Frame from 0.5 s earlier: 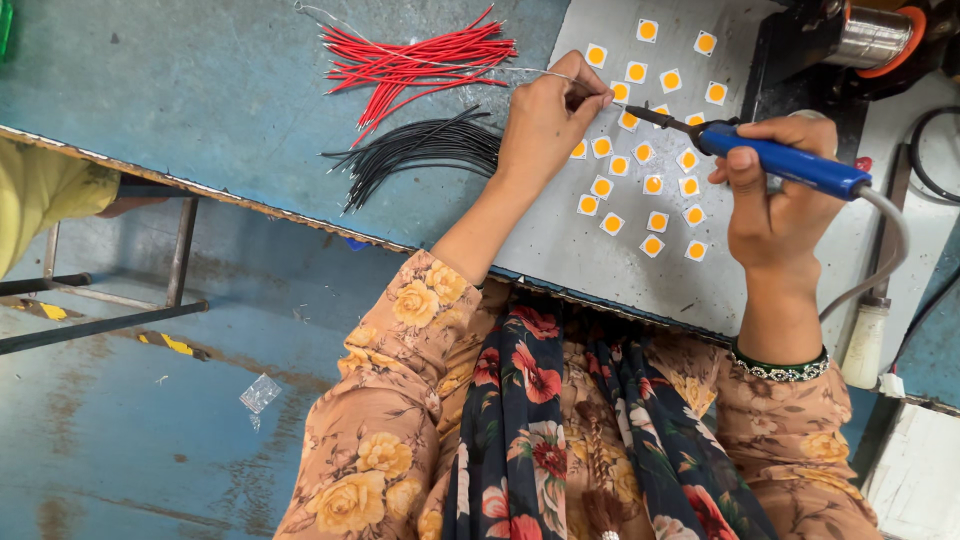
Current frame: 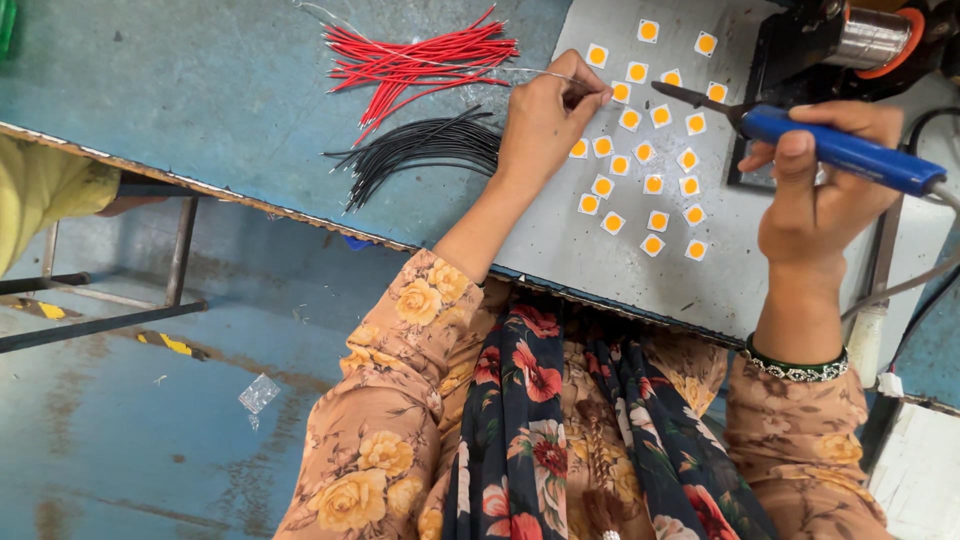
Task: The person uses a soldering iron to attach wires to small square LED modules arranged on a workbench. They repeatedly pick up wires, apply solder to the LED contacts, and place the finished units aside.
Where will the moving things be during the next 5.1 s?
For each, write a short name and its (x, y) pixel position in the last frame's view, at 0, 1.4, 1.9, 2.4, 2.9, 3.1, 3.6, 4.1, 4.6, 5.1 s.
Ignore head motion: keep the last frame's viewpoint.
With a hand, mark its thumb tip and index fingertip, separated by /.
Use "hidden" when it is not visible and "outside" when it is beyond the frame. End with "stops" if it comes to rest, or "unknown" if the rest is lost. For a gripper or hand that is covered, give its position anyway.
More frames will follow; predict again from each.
blue soldering iron: (795, 135) (760, 148) (756, 149) (767, 150) (763, 123) (762, 122) (751, 121) (751, 117) (766, 115) (746, 86)
thin silver solder wire: (465, 64) (472, 58) (471, 58) (467, 52) (471, 47) stops
left hand: (603, 94)/(591, 89) (611, 91)/(600, 86) (611, 90)/(601, 86) (607, 74)/(588, 73) (603, 69)/(589, 68) (604, 71)/(590, 71) (605, 71)/(591, 67) stops
right hand: (778, 140)/(793, 127) (745, 146)/(758, 139) (742, 149)/(756, 140) (750, 149)/(769, 135) (749, 121)/(765, 115) (743, 118)/(761, 112) (735, 115)/(753, 112) (734, 113)/(752, 110) (742, 103)/(763, 100) (712, 104)/(738, 99)

